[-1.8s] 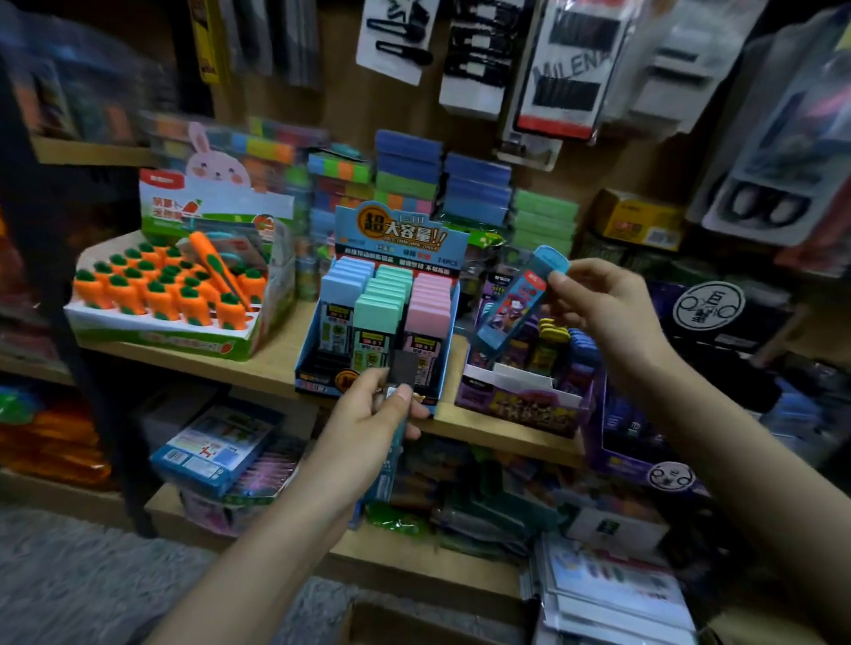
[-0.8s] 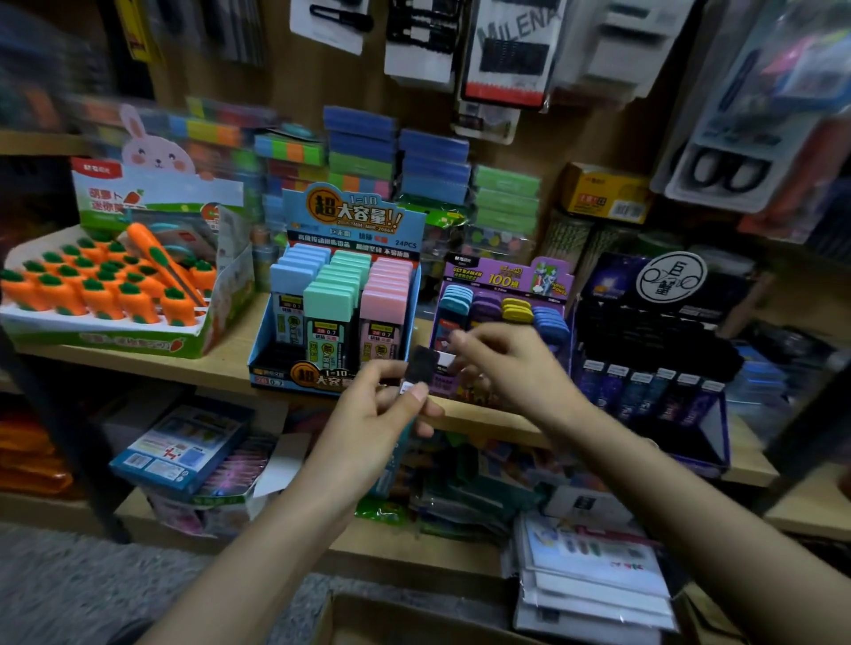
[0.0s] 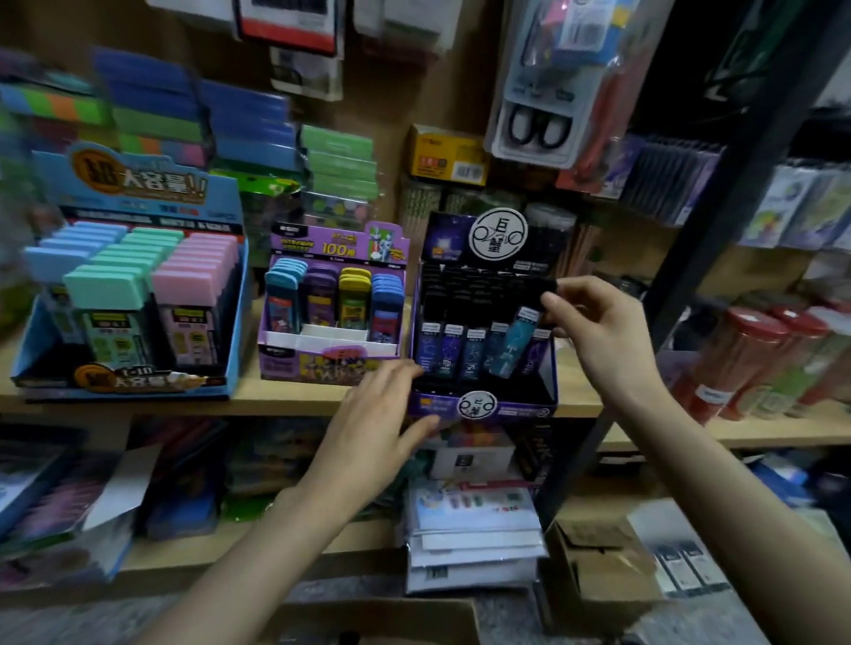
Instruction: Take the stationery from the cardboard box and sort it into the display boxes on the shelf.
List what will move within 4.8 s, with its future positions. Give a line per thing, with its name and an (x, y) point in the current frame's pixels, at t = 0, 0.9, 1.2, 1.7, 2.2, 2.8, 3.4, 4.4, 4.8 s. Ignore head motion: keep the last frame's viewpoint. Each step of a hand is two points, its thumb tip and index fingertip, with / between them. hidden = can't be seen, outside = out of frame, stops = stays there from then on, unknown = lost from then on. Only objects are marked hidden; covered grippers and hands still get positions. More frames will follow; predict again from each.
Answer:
slim turquoise lead tube: (517, 335) (493, 349) stops
wide pink lead case: hidden hidden outside outside outside outside outside (320, 481) (327, 419)
yellow cartoon lead case: hidden hidden outside outside outside outside outside (345, 488) (353, 377)
slim blue lead tube: hidden hidden hidden hidden hidden outside outside (519, 421) (535, 335)
slim blue lead tube: hidden hidden hidden hidden hidden outside outside (322, 429) (333, 374)
left hand: (439, 411)/(424, 357) (403, 434)/(412, 390) (301, 567)/(302, 544) outside outside outside outside (342, 447)/(351, 426) (349, 396)/(357, 371)
right hand: (544, 293)/(542, 292) (514, 322)/(524, 330) (448, 493)/(453, 487) outside outside outside outside (529, 374)/(539, 374) (544, 311)/(547, 308)

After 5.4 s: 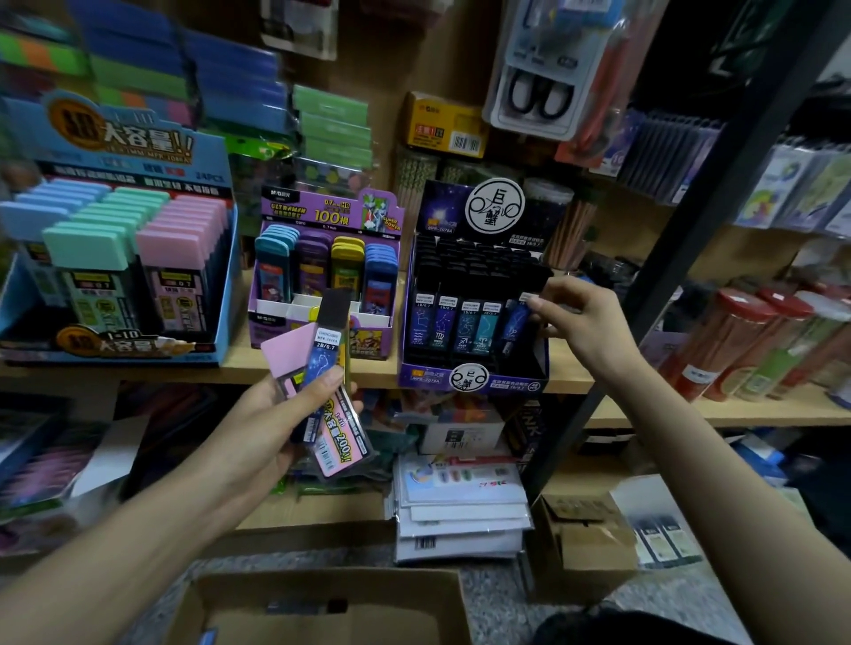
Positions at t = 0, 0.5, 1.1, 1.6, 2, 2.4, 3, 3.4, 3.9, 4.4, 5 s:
wide pink lead case: (319, 400) (324, 401) (336, 430) (353, 431) (362, 414) (359, 417) (356, 412) (317, 419) (149, 396) (94, 395) (96, 402)
yellow cartoon lead case: (346, 352) (349, 352) (358, 354) (366, 354) (380, 344) (382, 345) (382, 339) (340, 345) (326, 260) (332, 258) (338, 276)
slim blue lead tube: (323, 356) (328, 357) (343, 370) (390, 376) (558, 301) (545, 320) (531, 331) stops
left hand: (341, 380)/(347, 361) (344, 380)/(353, 362) (358, 402)/(368, 382) (353, 376)/(382, 386) (363, 362)/(387, 367) (363, 366)/(383, 369) (361, 361)/(381, 362) (317, 365)/(342, 365) (132, 340)/(168, 339) (74, 329)/(122, 333) (91, 335)/(130, 363)
right hand: (531, 298)/(530, 297) (516, 311)/(517, 307) (341, 355)/(369, 343) (397, 342)/(412, 349) (568, 281)/(580, 270) (554, 308)/(558, 299) (535, 314)/(554, 314) (351, 336)/(342, 363) (361, 222)/(361, 229) (344, 232)/(350, 208) (169, 250)/(171, 258)

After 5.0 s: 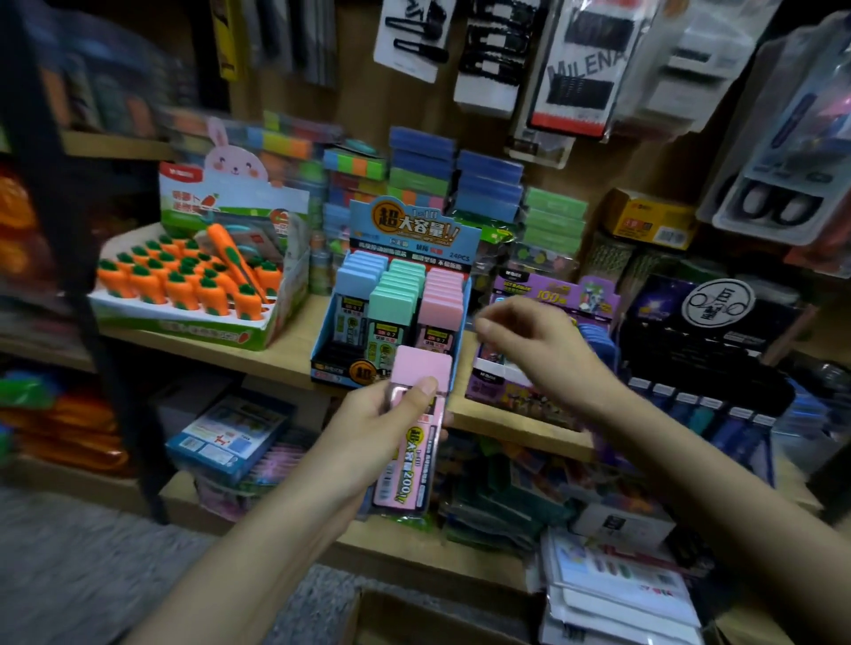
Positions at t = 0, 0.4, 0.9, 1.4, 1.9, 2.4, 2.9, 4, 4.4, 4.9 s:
wide pink lead case: (411, 428) (416, 386) (436, 336) (433, 347) stops
purple cartoon lead case: hidden hidden hidden hidden outside outside outside outside outside (669, 444)
slim dark teal lead tube: hidden hidden hidden hidden hidden outside outside outside (554, 621) (534, 456)
slim violet lead tube: hidden hidden hidden hidden hidden outside outside outside (541, 617) (518, 447)
left hand: (432, 380)/(451, 405) (427, 387)/(424, 385) (398, 408)/(391, 343) (399, 404)/(391, 349) (390, 527)/(387, 508) outside outside outside outside/(562, 626) (536, 457)/(537, 470)
right hand: (473, 322)/(472, 327) (427, 340)/(419, 343) (447, 300)/(447, 287) (437, 310)/(443, 300) (504, 530)/(503, 514) outside outside outside (590, 613)/(606, 642) (672, 405)/(689, 414)

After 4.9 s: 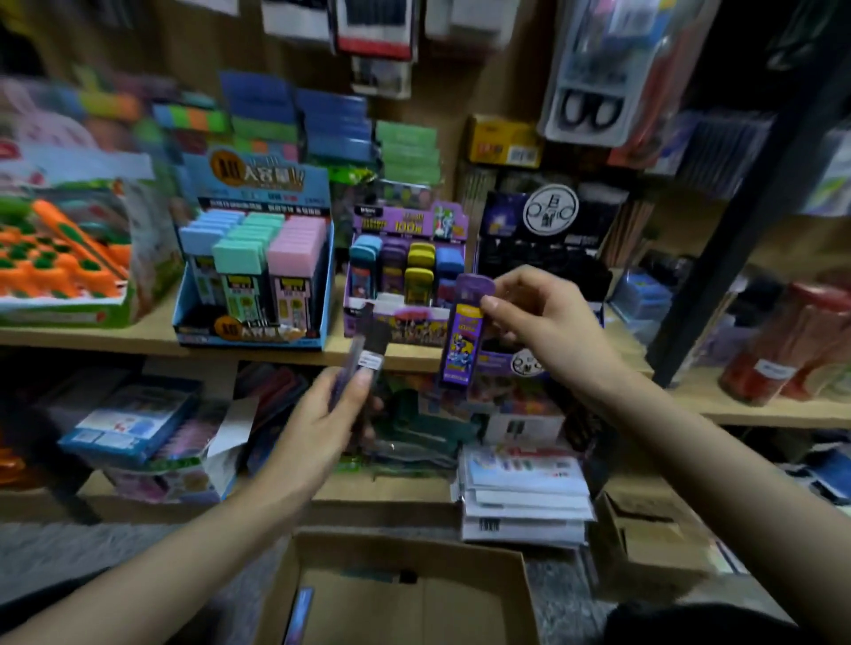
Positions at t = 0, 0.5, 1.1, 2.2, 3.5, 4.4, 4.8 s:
purple cartoon lead case: (465, 331) (389, 247) (387, 251) (393, 273) stops
slim dark teal lead tube: (364, 366) (308, 323) (293, 322) (333, 322) (492, 310) stops
slim violet lead tube: (351, 362) (292, 314) (282, 316) (322, 322) (411, 337) (514, 302) (507, 311)
left hand: (367, 367)/(376, 380) (314, 328)/(318, 323) (300, 325)/(303, 322) (341, 333)/(342, 326) (403, 335)/(420, 351) (504, 316)/(511, 303) (489, 303)/(495, 268)
right hand: (480, 300)/(486, 304) (395, 216)/(401, 209) (397, 223)/(401, 216) (364, 285)/(360, 295) (495, 295)/(508, 300) (521, 259)/(533, 283) (524, 280)/(529, 272)

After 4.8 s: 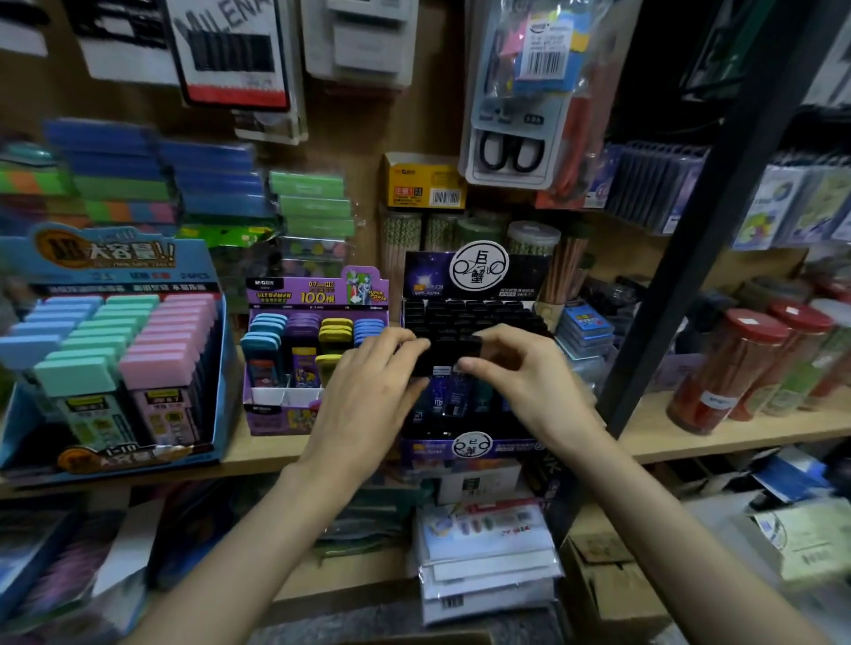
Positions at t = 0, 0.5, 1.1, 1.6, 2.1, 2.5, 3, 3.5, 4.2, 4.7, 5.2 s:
left hand: (419, 385)/(422, 344) (420, 356)/(411, 347) (338, 535)/(337, 518) outside outside outside outside outside outside outside outside
right hand: (455, 361)/(459, 353) (444, 372)/(455, 369) (417, 476)/(430, 454) outside outside outside outside outside outside outside (442, 587)/(426, 612)

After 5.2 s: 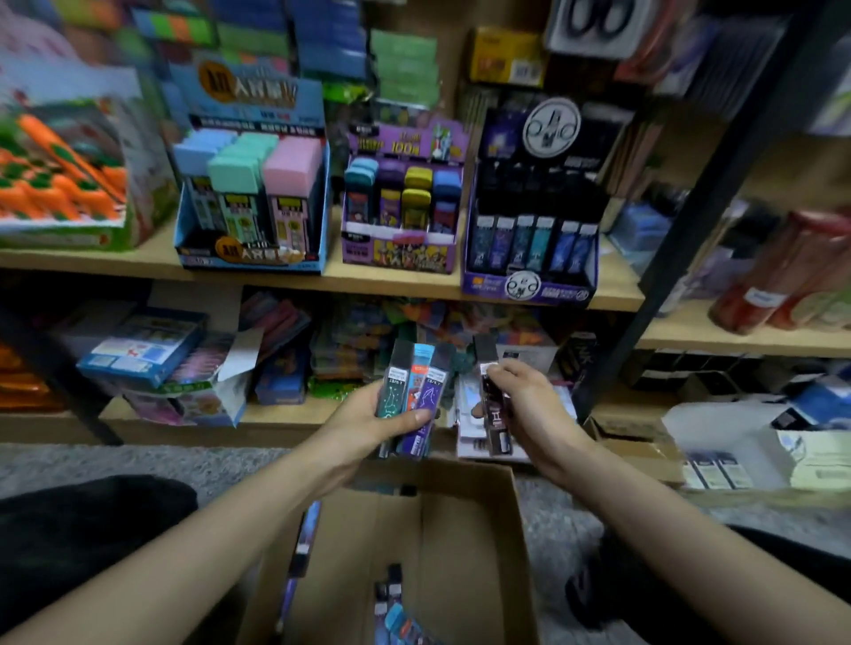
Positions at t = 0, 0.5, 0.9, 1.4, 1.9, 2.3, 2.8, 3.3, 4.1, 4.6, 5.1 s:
slim dark green lead tube: (394, 392) (398, 279) (403, 289) (405, 288) (407, 287) (423, 292) (424, 270) (428, 273) (432, 273) (327, 216) (254, 226)
slim black lead tube: (493, 396) (538, 215) (523, 233) (523, 235) (523, 239) (520, 234) (520, 234) (520, 234) (520, 234) hidden hidden
slim purple lead tube: (425, 403) (423, 272) (426, 279) (427, 278) (430, 273) (453, 290) (565, 220) (543, 246) (539, 235) hidden hidden
teal cartoon lead case: (416, 392) (435, 281) (431, 300) (429, 303) (430, 302) (442, 307) (445, 281) (447, 284) (453, 288) (402, 187) (349, 175)
left hand: (427, 418)/(427, 395) (427, 281)/(435, 278) (429, 283)/(439, 285) (431, 284)/(438, 286) (436, 286)/(442, 284) (456, 290)/(462, 293) (451, 272)/(459, 272) (454, 273)/(460, 272) (458, 273)/(468, 269) (345, 218)/(357, 226) (262, 215)/(271, 233)
right hand: (487, 366)/(474, 377) (550, 194)/(559, 207) (529, 217)/(545, 229) (530, 217)/(547, 232) (513, 232)/(546, 259) (457, 273)/(463, 284) (571, 209)/(577, 207) (547, 234)/(552, 242) (470, 268)/(463, 273) (428, 155)/(428, 148) (358, 143)/(361, 137)

